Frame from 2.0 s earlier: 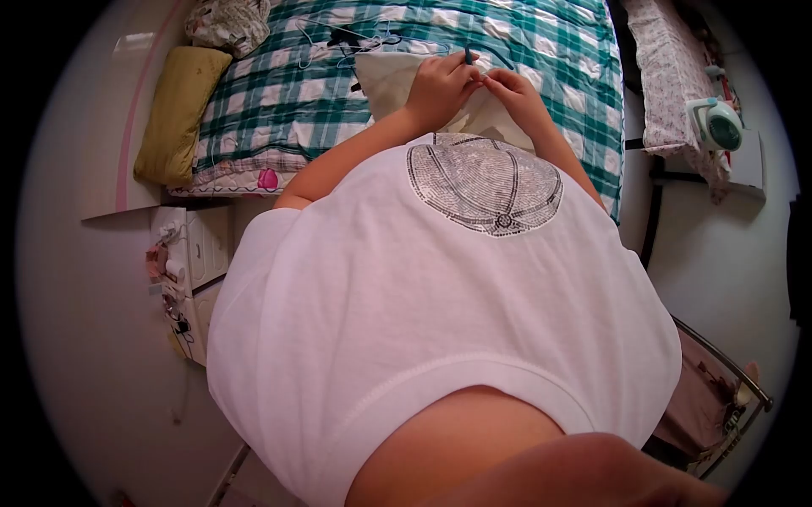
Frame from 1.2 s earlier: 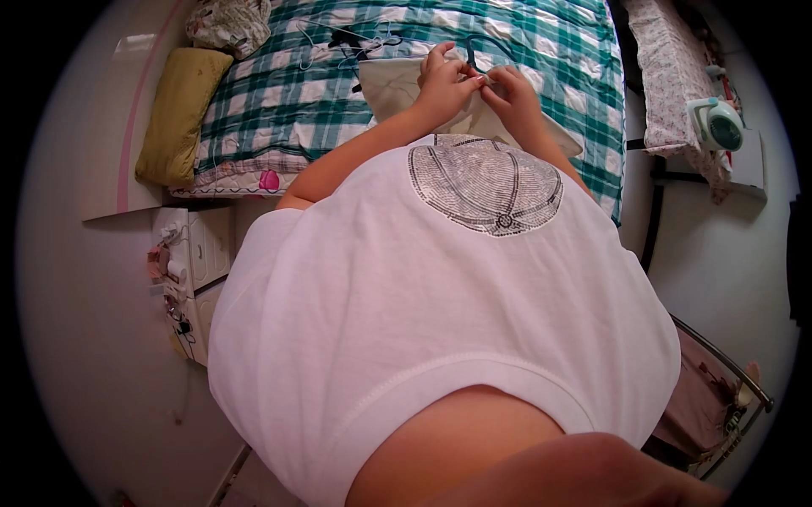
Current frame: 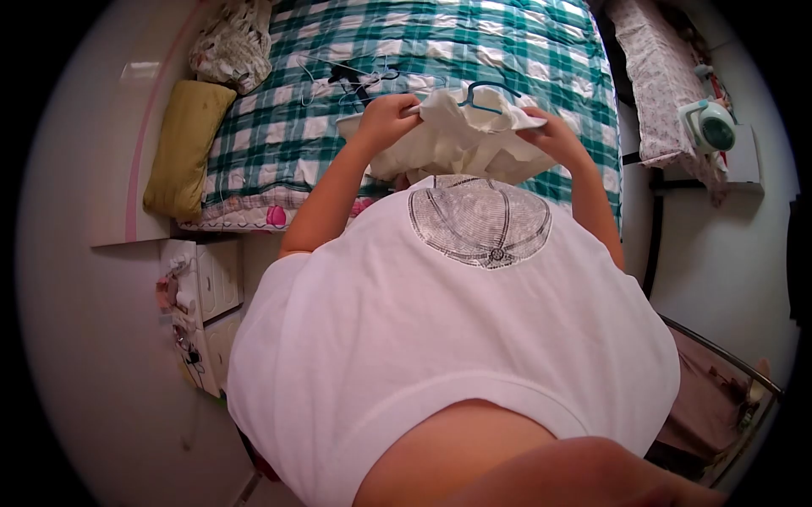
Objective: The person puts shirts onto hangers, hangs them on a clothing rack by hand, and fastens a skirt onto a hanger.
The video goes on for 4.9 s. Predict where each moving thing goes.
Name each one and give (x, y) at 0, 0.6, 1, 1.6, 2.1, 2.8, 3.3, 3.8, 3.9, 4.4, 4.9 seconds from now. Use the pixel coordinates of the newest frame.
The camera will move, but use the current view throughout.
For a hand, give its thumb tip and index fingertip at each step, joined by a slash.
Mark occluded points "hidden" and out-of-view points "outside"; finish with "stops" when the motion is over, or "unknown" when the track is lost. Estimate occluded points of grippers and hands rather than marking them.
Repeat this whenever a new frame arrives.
blue plastic hanger: (471, 101) (486, 107) (445, 94) (453, 101) (432, 111) (443, 106) (475, 118) (458, 106) (460, 108) (462, 103) (477, 90)
left hand: (423, 117)/(417, 111) (434, 115)/(430, 110) (398, 104)/(402, 108) (404, 100)/(408, 113) (435, 99)/(438, 98) (428, 112)/(438, 104) (439, 116)/(451, 107) (422, 107)/(435, 97) (432, 112)/(437, 99) (437, 123)/(442, 104) (432, 105)/(434, 92)
right hand: (519, 136)/(514, 107) (493, 98)/(488, 99) (530, 87)/(522, 82) (508, 126)/(507, 113) (500, 127)/(495, 118) (505, 124)/(506, 122) (520, 106)/(515, 111) (510, 136)/(506, 128) (506, 135)/(505, 127) (506, 135)/(507, 126) (509, 116)/(509, 100)

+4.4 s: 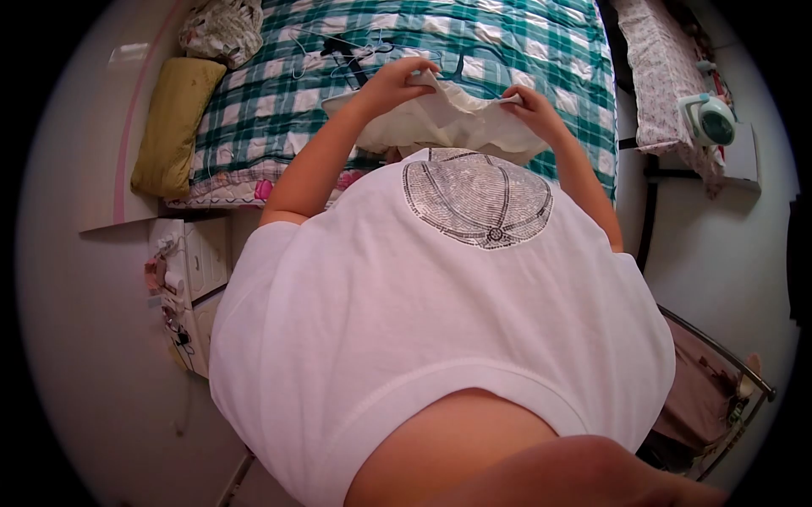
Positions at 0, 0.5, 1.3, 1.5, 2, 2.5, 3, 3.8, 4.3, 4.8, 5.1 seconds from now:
blue plastic hanger: (458, 75) (475, 62) (430, 49) (428, 46) (422, 53) (417, 64) (414, 81) (423, 85) (432, 78) (427, 70) (424, 63)
left hand: (432, 93)/(438, 74) (428, 75)/(430, 63) (387, 64)/(390, 56) (389, 62)/(392, 54) (385, 67)/(387, 58) (379, 79)/(383, 69) (380, 88)/(387, 78) (385, 89)/(394, 75) (392, 90)/(399, 76) (392, 85)/(392, 76) (388, 83)/(388, 76)
right hand: (503, 108)/(504, 100) (507, 89)/(507, 73) (528, 128)/(516, 127) (529, 124)/(521, 123) (534, 117)/(526, 120) (540, 148)/(527, 138) (538, 125)/(525, 115) (530, 126)/(525, 130) (543, 107)/(544, 102) (553, 104)/(558, 105) (564, 97)/(576, 111)

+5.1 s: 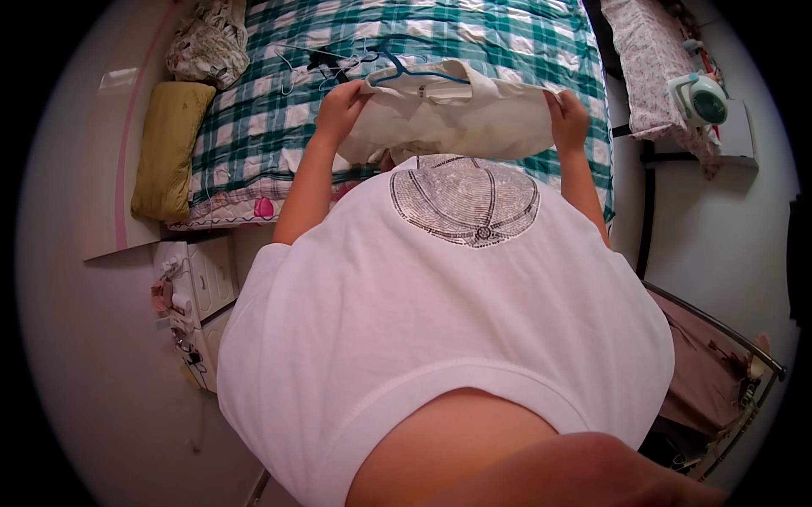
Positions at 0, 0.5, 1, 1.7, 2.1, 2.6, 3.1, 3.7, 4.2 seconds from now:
blue plastic hanger: (402, 72) (412, 70) (440, 69) (504, 56) (493, 75) (449, 74) (412, 64) (411, 69) (460, 74)
left hand: (369, 95)/(368, 89) (375, 93)/(372, 91) (376, 89)/(368, 81) (340, 81)/(342, 77) (344, 76)/(344, 67) (386, 93)/(382, 91) (359, 86)/(349, 88) (362, 88)/(351, 89) (377, 95)/(376, 95)
right hand: (547, 93)/(560, 106) (528, 96)/(539, 101) (511, 108)/(525, 115) (556, 105)/(570, 121) (546, 110)/(559, 122) (535, 105)/(539, 105) (546, 117)/(545, 110) (547, 106)/(542, 99) (522, 108)/(531, 110)

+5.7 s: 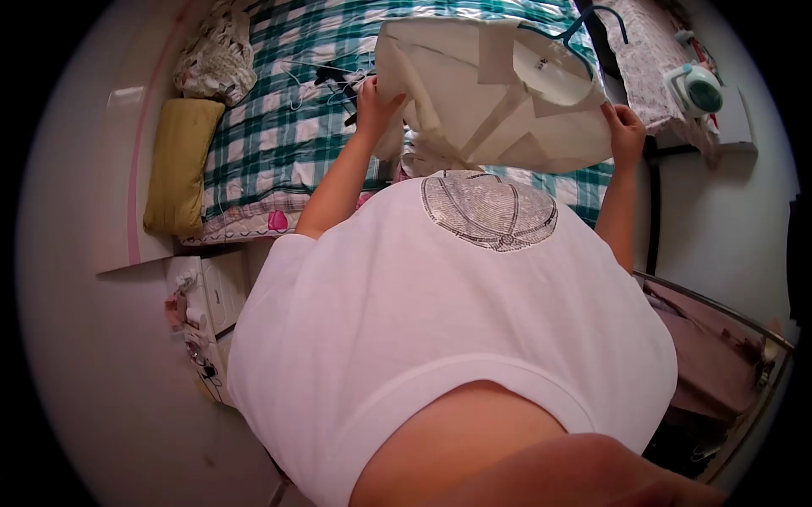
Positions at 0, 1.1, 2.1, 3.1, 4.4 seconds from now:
white collared button-up shirt: (488, 108) (527, 158) (552, 445) (583, 454) outside
blue plastic hanger: (565, 35) (601, 156) (591, 473) (609, 481) outside
left hand: (404, 96)/(383, 78) (471, 98)/(466, 74) (606, 405)/(610, 404) (631, 447)/(634, 443) outside
right hand: (604, 103)/(604, 109) (598, 224)/(598, 234) (561, 475)/(556, 476) (543, 481)/(544, 481) outside

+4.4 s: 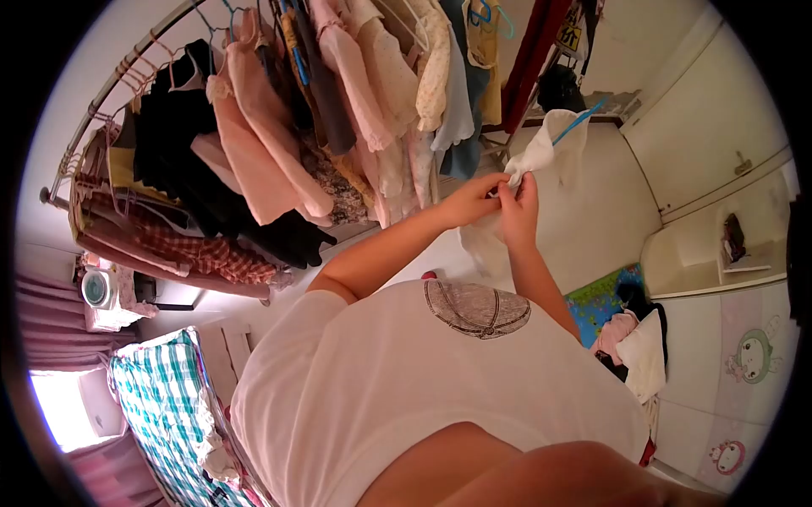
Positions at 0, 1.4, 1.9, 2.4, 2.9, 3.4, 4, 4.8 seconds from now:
white collared button-up shirt: (535, 158) (520, 22) (516, 39) (476, 42) (436, 153) hidden hidden hidden
blue plastic hanger: (571, 125) outside outside outside hidden hidden hidden hidden
left hand: (504, 202)/(514, 182) (503, 19)/(506, 5) (500, 34)/(503, 12) (443, 105)/(444, 79) (312, 331)/(285, 320) (259, 431)/(236, 436) (218, 470)/(206, 479) (207, 486)/(199, 489)
right hand: (501, 182)/(509, 174) outside outside (457, 84)/(464, 51) (321, 302)/(287, 272) (261, 398)/(229, 394) (212, 447)/(192, 448) (202, 456)/(191, 455)

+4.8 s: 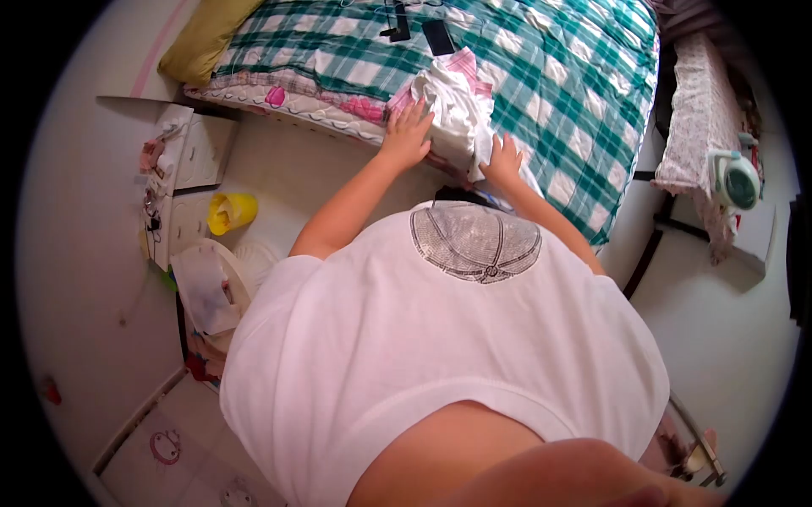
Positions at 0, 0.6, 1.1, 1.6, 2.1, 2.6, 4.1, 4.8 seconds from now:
white T-shirt with orange print: (477, 133) (482, 135) (522, 99) (493, 54) (522, 31) (512, 52) (488, 60) (503, 53)
left hand: (427, 142)/(432, 114) (469, 124)/(463, 97) (500, 74)/(501, 49) (522, 19)/(533, 17) (499, 36)/(501, 22) outside (477, 28)/(488, 23) outside
right hand: (480, 166)/(495, 137) (486, 112)/(481, 114) (550, 74)/(536, 59) (510, 27)/(518, 15) (570, 4)/outside (571, 82)/(578, 81) (518, 36)/(526, 41) (577, 54)/(581, 54)

